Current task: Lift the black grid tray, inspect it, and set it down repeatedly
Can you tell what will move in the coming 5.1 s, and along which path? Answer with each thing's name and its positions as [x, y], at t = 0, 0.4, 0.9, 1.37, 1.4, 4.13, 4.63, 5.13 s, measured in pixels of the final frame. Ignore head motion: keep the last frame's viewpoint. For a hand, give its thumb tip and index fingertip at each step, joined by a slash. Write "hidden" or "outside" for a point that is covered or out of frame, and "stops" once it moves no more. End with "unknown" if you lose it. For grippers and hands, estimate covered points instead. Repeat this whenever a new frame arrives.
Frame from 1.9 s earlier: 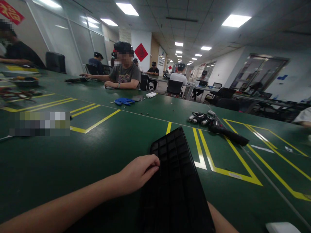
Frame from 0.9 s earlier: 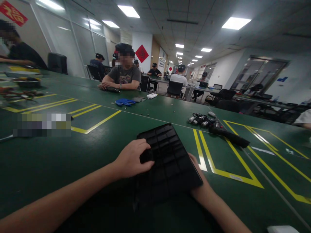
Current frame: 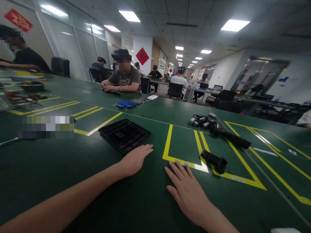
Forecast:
black grid tray: [125, 135] [125, 135] [125, 135] [127, 136] [126, 136] [179, 184] [171, 171] [165, 160]
left hand: [144, 157]/[155, 151] [165, 198]/[173, 177] [144, 160]/[147, 162] [124, 134]/[117, 135] [124, 135]/[117, 135] [161, 166]/[156, 173] [155, 163]/[156, 161] [151, 159]/[148, 153]
right hand: [168, 187]/[164, 168] [204, 158]/[207, 149] [207, 160]/[207, 152] stops

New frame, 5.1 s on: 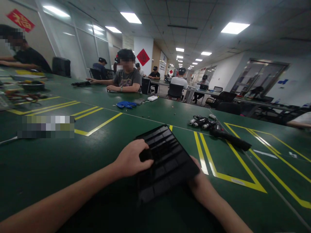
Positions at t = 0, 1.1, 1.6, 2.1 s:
black grid tray: [164, 162] [125, 135] stops
left hand: [150, 160]/[147, 154] [155, 174]/[163, 160] [140, 171]/[151, 160] [124, 127]/[123, 125]
right hand: [189, 167]/[186, 152] [181, 172]/[178, 156] [204, 162]/[205, 154] [205, 161]/[206, 154]

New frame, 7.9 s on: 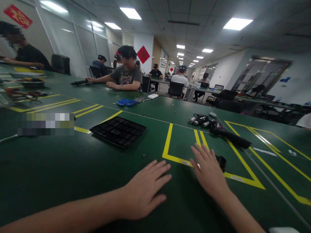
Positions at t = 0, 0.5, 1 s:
left hand: [163, 194]/[174, 175] [142, 164]/[149, 161] [119, 125]/[116, 124]
right hand: [191, 162]/[190, 151] [203, 159]/[205, 151] [204, 159]/[205, 151]

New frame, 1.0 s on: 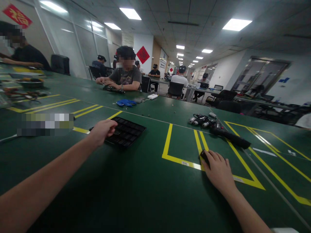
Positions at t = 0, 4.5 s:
black grid tray: [120, 131] [167, 167]
left hand: [119, 125]/[116, 125] [150, 162]/[148, 153]

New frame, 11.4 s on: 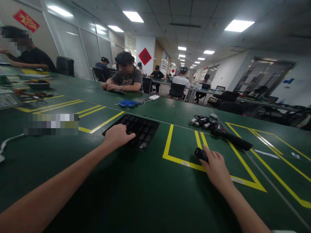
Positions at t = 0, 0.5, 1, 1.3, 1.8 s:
black grid tray: [134, 131] [121, 130] stops
left hand: [135, 133]/[126, 135] [133, 142]/[143, 136] [163, 190]/[171, 171] [155, 171]/[162, 165] [133, 132]/[135, 135]
right hand: [202, 158]/[203, 146] [184, 165]/[185, 151] [198, 158]/[199, 148] [202, 161]/[203, 152] [201, 160]/[203, 152]

